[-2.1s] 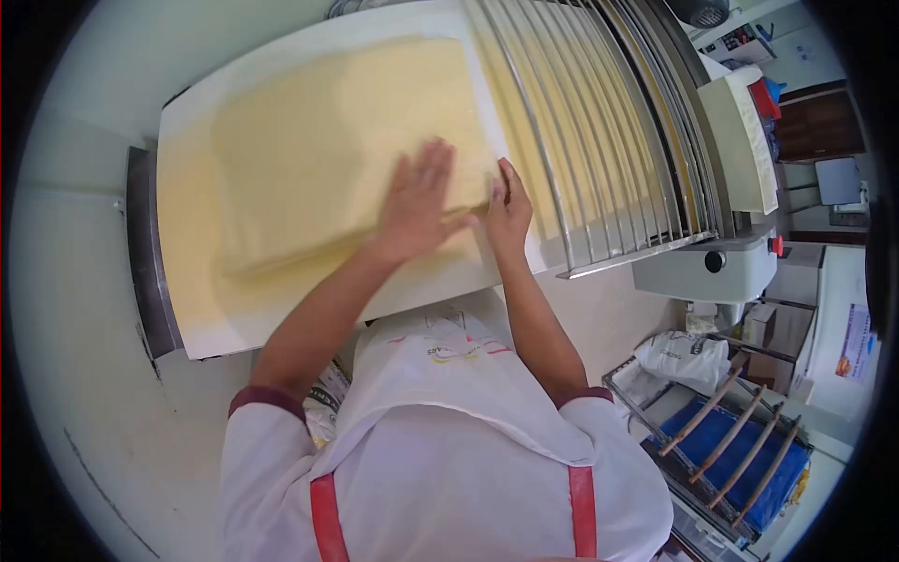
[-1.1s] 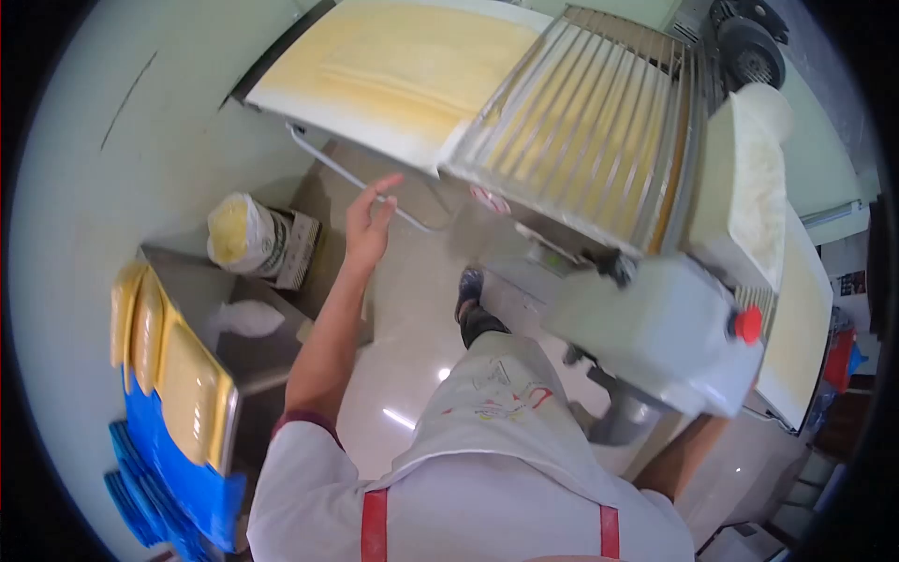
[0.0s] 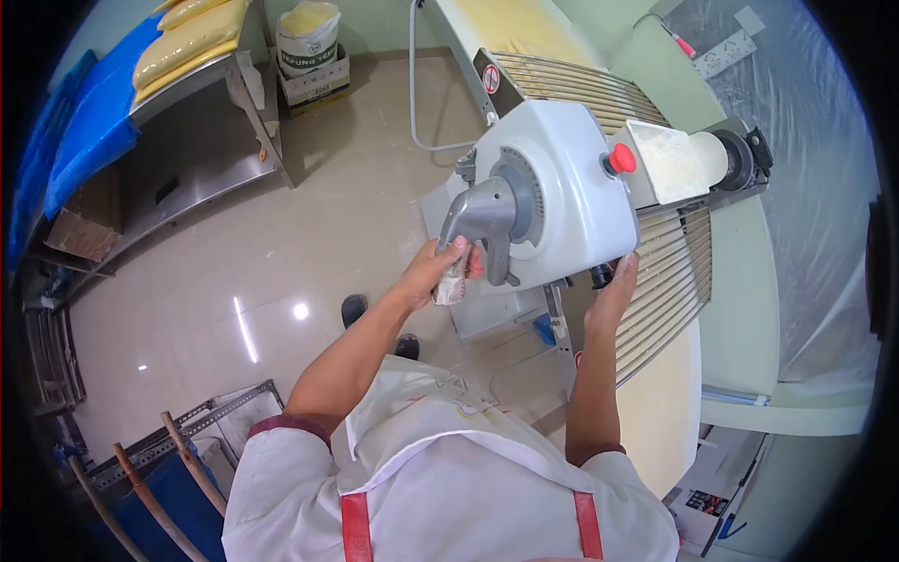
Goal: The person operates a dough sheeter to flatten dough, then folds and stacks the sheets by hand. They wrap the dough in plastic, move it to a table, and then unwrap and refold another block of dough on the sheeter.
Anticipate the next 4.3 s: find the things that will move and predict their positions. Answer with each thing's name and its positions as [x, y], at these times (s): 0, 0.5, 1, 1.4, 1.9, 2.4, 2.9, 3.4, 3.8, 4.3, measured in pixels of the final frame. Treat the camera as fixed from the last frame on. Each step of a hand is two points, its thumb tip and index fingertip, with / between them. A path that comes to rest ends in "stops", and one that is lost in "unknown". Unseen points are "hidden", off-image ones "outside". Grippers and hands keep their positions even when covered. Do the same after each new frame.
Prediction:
gray sheeter adjustment lever: [471, 221] [491, 224] [471, 219] [474, 223] [471, 218] [477, 222] [478, 221] [473, 215] [472, 214] [477, 209]
left hand: [464, 236]/[467, 259] [470, 232]/[467, 263] [474, 248]/[472, 266] [477, 249]/[467, 269] [466, 246]/[457, 258] [461, 234]/[454, 249] [466, 236]/[457, 254] [469, 243]/[459, 259] [467, 241]/[457, 242] [478, 231]/[465, 232]
right hand: [626, 253]/[624, 243] [571, 168]/[571, 134] [512, 98]/[526, 107] [519, 102]/[532, 110] [542, 128]/[544, 103] [645, 377]/[642, 367] [629, 258]/[626, 238] [643, 252]/[625, 233] [644, 251]/[634, 236] [599, 205]/[599, 174]

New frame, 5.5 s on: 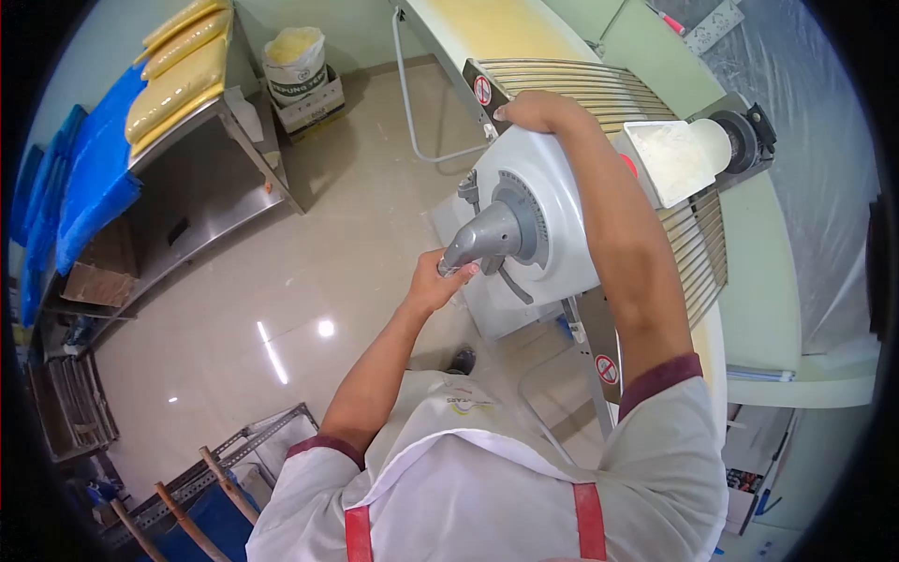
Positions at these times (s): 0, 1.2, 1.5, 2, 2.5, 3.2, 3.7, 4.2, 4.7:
pale yellow dough sheet: [528, 51] [528, 51] [528, 51] [528, 51] [528, 51] [528, 51] [528, 51] [552, 66] [574, 90]
left hand: [477, 269]/[468, 270] [474, 268]/[465, 270] [477, 265]/[466, 274] [476, 266]/[466, 275] [479, 269]/[467, 272] [472, 265]/[457, 258] [431, 205]/[437, 192] [498, 35]/[499, 31] [518, 60]/[531, 61]
right hand: [505, 118]/[517, 118] [620, 251]/[621, 221] [631, 263]/[636, 237] [633, 263]/[643, 238] [645, 256]/[632, 240] [640, 244]/[662, 220] [631, 213]/[656, 209] [635, 241]/[656, 266] [638, 235]/[660, 263]

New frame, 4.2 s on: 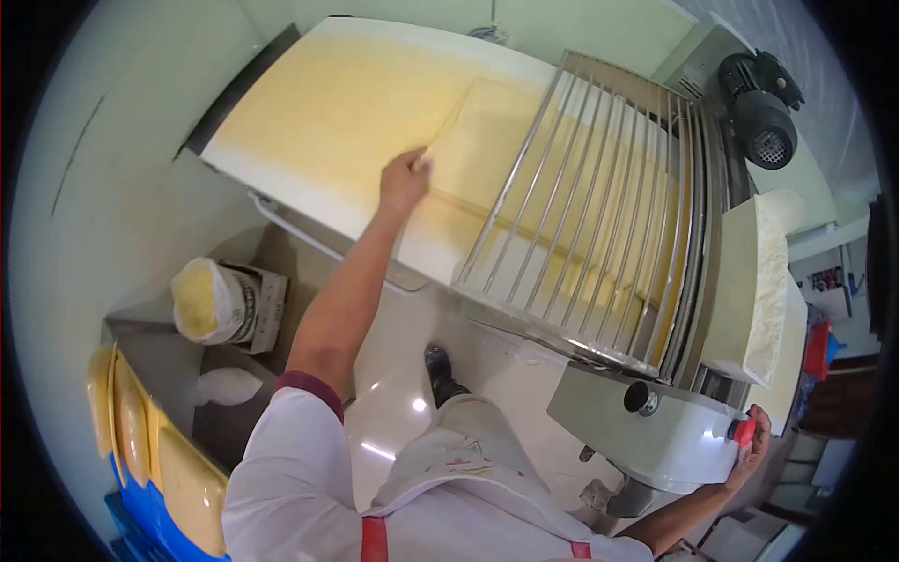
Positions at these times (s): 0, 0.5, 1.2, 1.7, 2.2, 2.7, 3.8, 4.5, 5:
pale yellow dough sheet: [541, 176] [594, 201] [784, 379] [784, 379] [784, 379] [784, 379] [784, 379] [784, 379] [574, 164]
gray sheeter adjustment lever: [625, 499] [625, 499] [625, 499] [610, 481] [624, 486] [628, 490] [623, 499] stops
left hand: [423, 168]/[414, 154] [489, 199]/[501, 180] [384, 421]/[388, 407] [606, 487]/[598, 480] [621, 487]/[608, 487] [620, 491]/[607, 491] [359, 475]/[357, 469] [338, 200]/[342, 183] [470, 164]/[478, 127]
right hand: [747, 445]/[758, 412] [749, 444]/[761, 412] [741, 439]/[757, 423] [682, 499]/[696, 483] [632, 457]/[629, 417] [626, 452]/[631, 409] [636, 470]/[635, 443] [702, 439]/[711, 428] [488, 255]/[523, 247]

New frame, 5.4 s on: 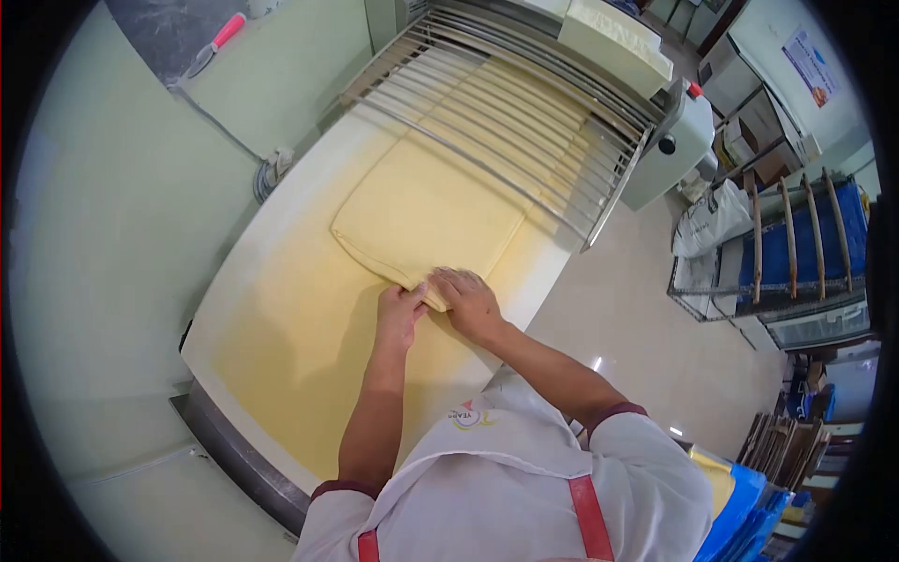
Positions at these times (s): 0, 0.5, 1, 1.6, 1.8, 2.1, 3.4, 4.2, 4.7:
pale yellow dough sheet: [449, 190] [401, 258] [427, 217] [412, 233] [422, 237] [397, 265] [356, 304] [347, 313] [335, 331]
left hand: [420, 284]/[422, 281] [262, 309]/[267, 303] [289, 118]/[283, 137] [394, 238]/[363, 210] [365, 272]/[335, 244] [325, 296]/[300, 271] [323, 196]/[313, 212] [261, 269]/[248, 259] [300, 427]/[269, 406]
right hand: [446, 305]/[435, 279] [378, 396]/[354, 381] [487, 233]/[479, 197] [669, 88]/[676, 79] [680, 80]/[689, 72] [644, 103]/[652, 85] [413, 306]/[418, 293] [428, 298]/[430, 279] [435, 302]/[437, 283]

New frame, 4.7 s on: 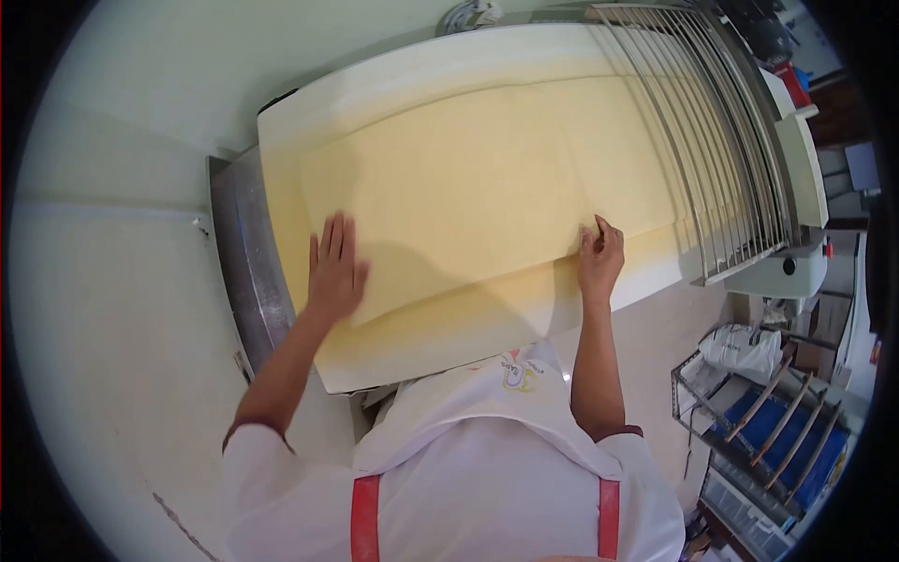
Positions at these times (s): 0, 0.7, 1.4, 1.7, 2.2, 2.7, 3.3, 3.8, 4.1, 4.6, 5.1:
pale yellow dough sheet: [485, 190] [596, 160] [585, 162] [568, 147] [502, 168] [481, 182] [382, 206] [366, 213] [361, 212] [364, 211] [393, 213]
left hand: [363, 258]/[346, 217] [581, 94]/[572, 61] [632, 85]/[619, 85] [600, 44]/[584, 60] [511, 70]/[496, 82] [478, 80]/[465, 93] [287, 198]/[304, 181] [315, 232]/[294, 213] [319, 236]/[297, 220] [326, 289]/[311, 270] [324, 283]/[323, 275]
right hand: [587, 232]/[599, 218] [666, 212]/[690, 205] [676, 202]/[681, 193] [647, 224]/[657, 206] [542, 264]/[552, 244] [524, 283]/[537, 259] [404, 314]/[385, 309] [301, 152]/[306, 142] [281, 165]/[299, 156] [326, 242]/[309, 194] [346, 255]/[333, 207]

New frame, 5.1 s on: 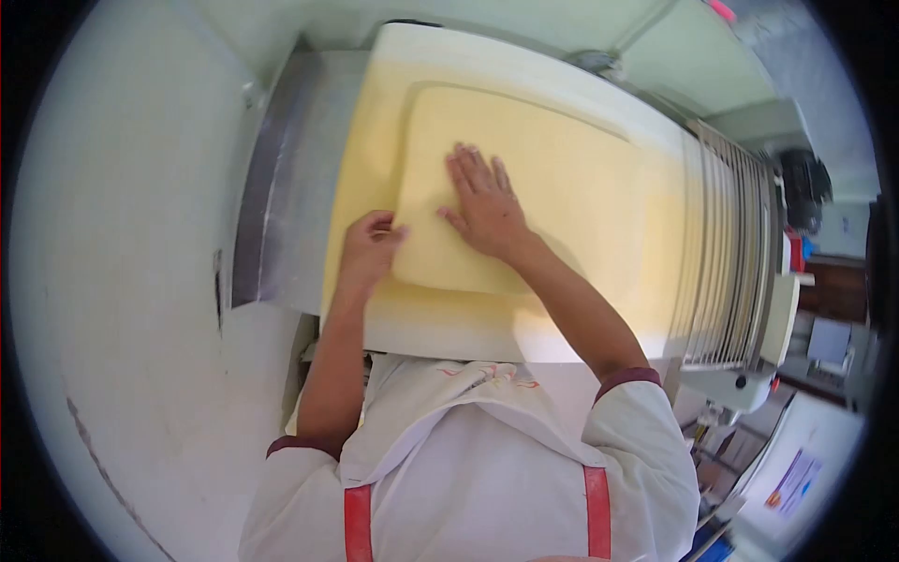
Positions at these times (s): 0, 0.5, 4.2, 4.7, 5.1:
pale yellow dough sheet: [517, 197] [539, 203] outside outside outside
left hand: [400, 224]/[396, 215] [436, 109]/[435, 101] outside outside outside
right hand: [447, 209]/[460, 157] [639, 211]/[645, 204] unknown

